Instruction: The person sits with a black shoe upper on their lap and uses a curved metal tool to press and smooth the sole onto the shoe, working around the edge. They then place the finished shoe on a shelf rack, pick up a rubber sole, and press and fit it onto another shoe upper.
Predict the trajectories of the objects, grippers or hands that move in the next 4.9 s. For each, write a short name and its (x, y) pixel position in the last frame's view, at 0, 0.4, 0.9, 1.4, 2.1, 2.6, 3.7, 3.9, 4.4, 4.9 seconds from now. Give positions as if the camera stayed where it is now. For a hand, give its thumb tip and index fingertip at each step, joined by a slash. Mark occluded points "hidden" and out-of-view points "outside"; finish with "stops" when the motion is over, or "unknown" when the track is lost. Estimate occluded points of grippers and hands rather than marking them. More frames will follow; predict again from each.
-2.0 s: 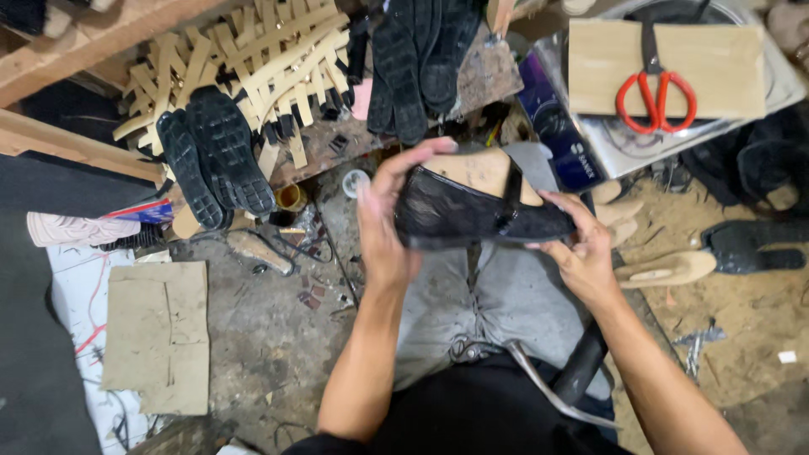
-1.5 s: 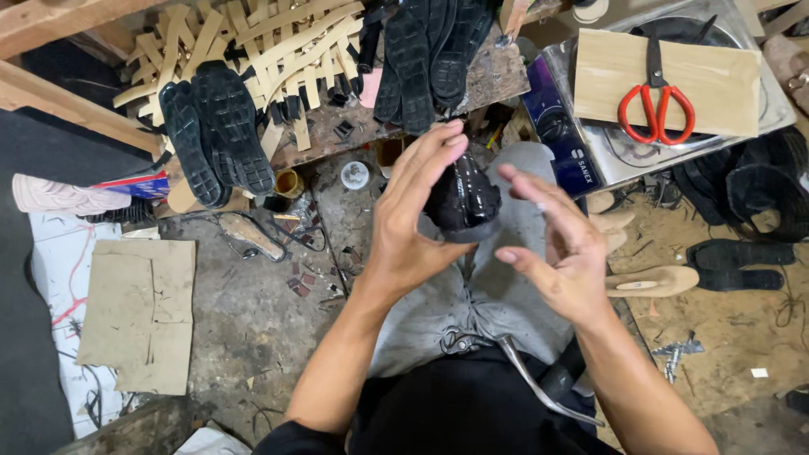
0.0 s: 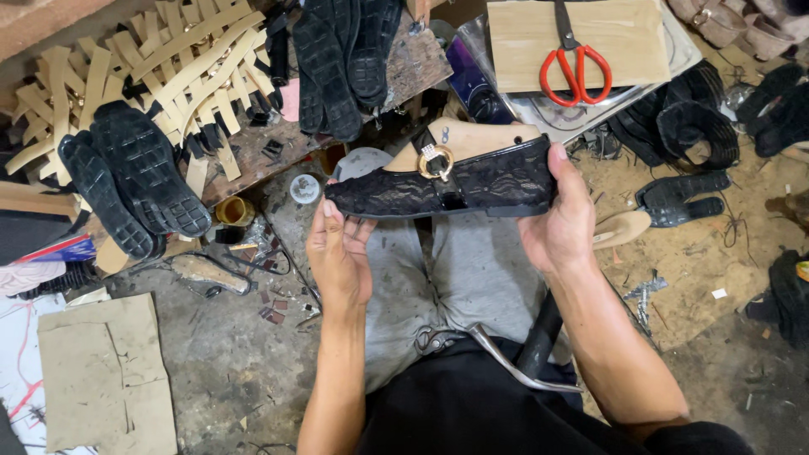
black lace shoe with gold buckle: (442, 178) (448, 176) (511, 209) (526, 243) (549, 237) (498, 203) (443, 222) (444, 223) (441, 218) (438, 271)
left hand: (330, 208)/(334, 181) (337, 210)/(327, 173) (465, 259)/(452, 214) (516, 321)/(514, 279) (530, 306)/(531, 266) (487, 272)/(476, 220) (529, 264)/(495, 220) (536, 267)/(504, 226) (509, 239)/(482, 220) (369, 209)/(392, 174)
right hand: (560, 151)/(522, 140) (562, 146)/(524, 133) (556, 138)/(521, 136) (548, 149)/(496, 132) (574, 154)/(538, 126) (529, 123)/(494, 126) (524, 275)/(519, 248) (529, 275)/(524, 252) (527, 245)/(521, 230) (515, 303)/(473, 261)

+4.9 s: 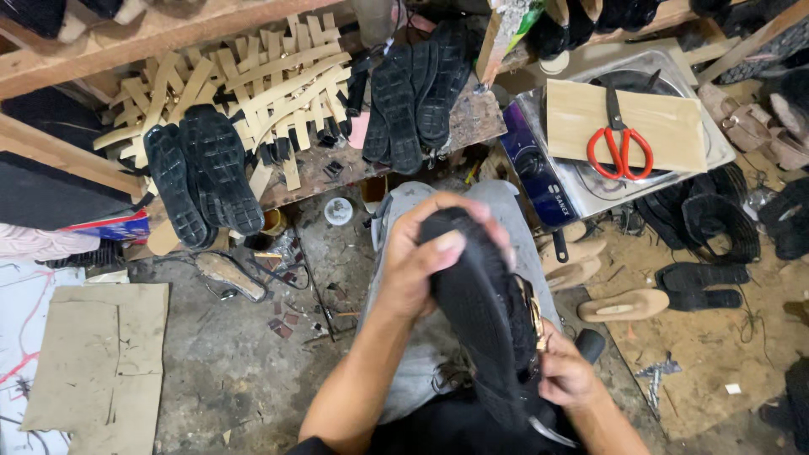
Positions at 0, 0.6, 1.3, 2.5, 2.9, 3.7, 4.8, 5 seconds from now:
black lace shoe with gold buckle: (487, 310) (509, 265) (491, 217) (443, 222) (445, 231) (444, 235) stops
curved metal hammer with black handle: (571, 379) (571, 379) (560, 396) (585, 258) (619, 247) (610, 232) (610, 252) (611, 244)
left hand: (457, 239)/(477, 213) (485, 222)/(487, 191) (492, 259)/(498, 180) (462, 256)/(489, 185) (458, 253)/(488, 190) (465, 235)/(483, 194) (468, 235)/(479, 196) (468, 234)/(477, 197)
right hand: (548, 356)/(508, 309) (520, 335)/(529, 298) (556, 414)/(536, 360) (529, 291)/(538, 281) (556, 274)/(568, 253) (555, 261)/(561, 247) (557, 265)/(566, 253) (555, 249)/(565, 231)

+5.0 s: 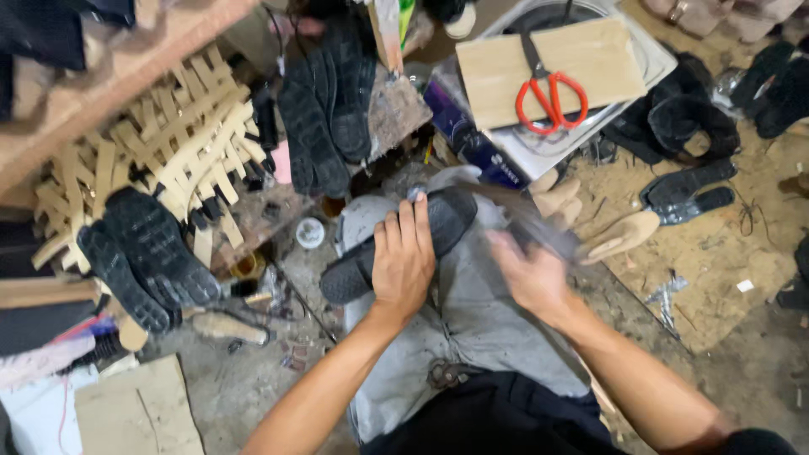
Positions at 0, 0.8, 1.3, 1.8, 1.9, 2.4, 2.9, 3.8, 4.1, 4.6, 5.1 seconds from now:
black lace shoe with gold buckle: (398, 246) (394, 241) (393, 241) (391, 236) (393, 236) (416, 233) (504, 224) (495, 217) (503, 242) (503, 245) (514, 253)
curved metal hammer with black handle: (531, 234) (533, 224) (573, 239) (521, 234) (556, 255) (548, 382) stops
left hand: (419, 233)/(414, 194) (417, 231)/(414, 189) (413, 234)/(413, 185) (413, 227)/(411, 181) (413, 225)/(411, 180) (449, 257)/(400, 175) (518, 217)/(489, 137) (493, 189)/(466, 143) (531, 257)/(473, 143) (520, 264)/(473, 153) (517, 296)/(513, 226)
right hand: (498, 233)/(504, 210) (512, 246)/(516, 240) (531, 227)/(526, 236) (495, 242)/(505, 214) (511, 234)/(519, 207) (548, 344)/(551, 319) (513, 277)/(533, 222) (505, 273)/(521, 219) (528, 294)/(522, 247) (517, 296)/(522, 246) (530, 263)/(565, 240)

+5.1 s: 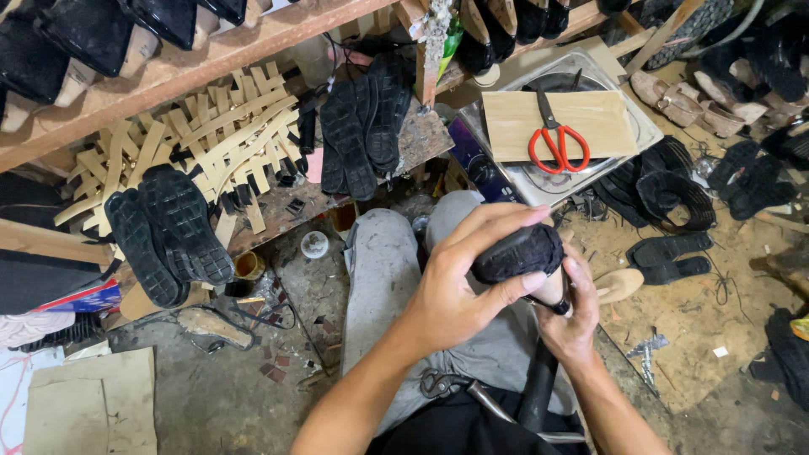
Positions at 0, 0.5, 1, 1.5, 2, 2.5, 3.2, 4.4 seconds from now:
black lace shoe with gold buckle: (525, 262) (528, 262) (529, 262) (522, 257) (536, 260) (534, 266) (481, 264) (466, 270)
left hand: (532, 279)/(536, 219) (526, 285)/(518, 223) (514, 268)/(501, 215) (506, 272)/(491, 217) (482, 290)/(475, 235) (458, 315)/(457, 268) (390, 262)/(398, 220) (476, 291)/(441, 230)
right hand: (531, 287)/(567, 261) (539, 271)/(575, 266) (535, 275)/(570, 264) (535, 273)/(563, 260) (562, 272)/(564, 274) (565, 290)/(576, 296) (528, 280)/(549, 246) (520, 293)/(473, 305)

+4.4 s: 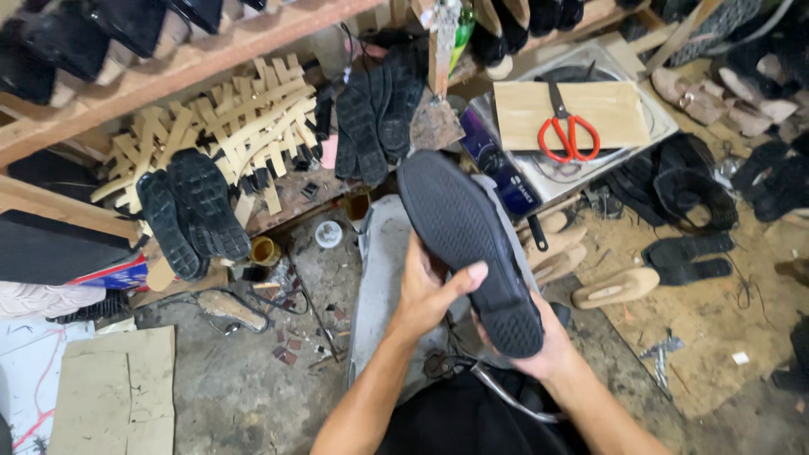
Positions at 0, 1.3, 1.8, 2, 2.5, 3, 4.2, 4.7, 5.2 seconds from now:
black lace shoe with gold buckle: (470, 250) (634, 3) outside outside outside stops
left hand: (479, 270)/(448, 212) (432, 287)/(434, 268) unknown
right hand: (526, 281)/(479, 292) (643, 27)/(644, 17) unknown

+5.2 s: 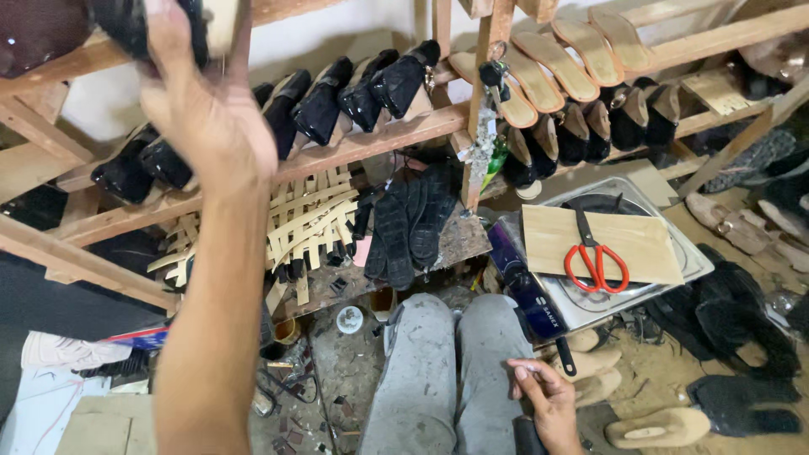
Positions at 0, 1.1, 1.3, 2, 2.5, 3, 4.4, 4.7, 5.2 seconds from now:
curved metal hammer with black handle: (527, 437) outside (443, 403) (365, 408) (376, 402) (382, 379) (533, 363) (672, 361) (621, 366)
black shoe upper on wooden last, without sole: (177, 32) (460, 339) (465, 348) (468, 347) (467, 354) (467, 353) (460, 363) stops
left hand: (149, 75)/(154, 22) (425, 376)/(406, 317) (434, 382)/(412, 330) (437, 382)/(415, 331) (434, 388)/(413, 338) (433, 391)/(413, 341) (421, 397)/(404, 345) (415, 399)/(401, 348) (418, 396)/(397, 342)
right hand: (516, 365)/(505, 357) outside/(540, 452) (517, 439)/(519, 405) (477, 444)/(477, 408) (474, 422)/(476, 398) (470, 410)/(474, 392) (522, 413)/(531, 401) (654, 422)/(634, 419) (590, 409)/(579, 423)

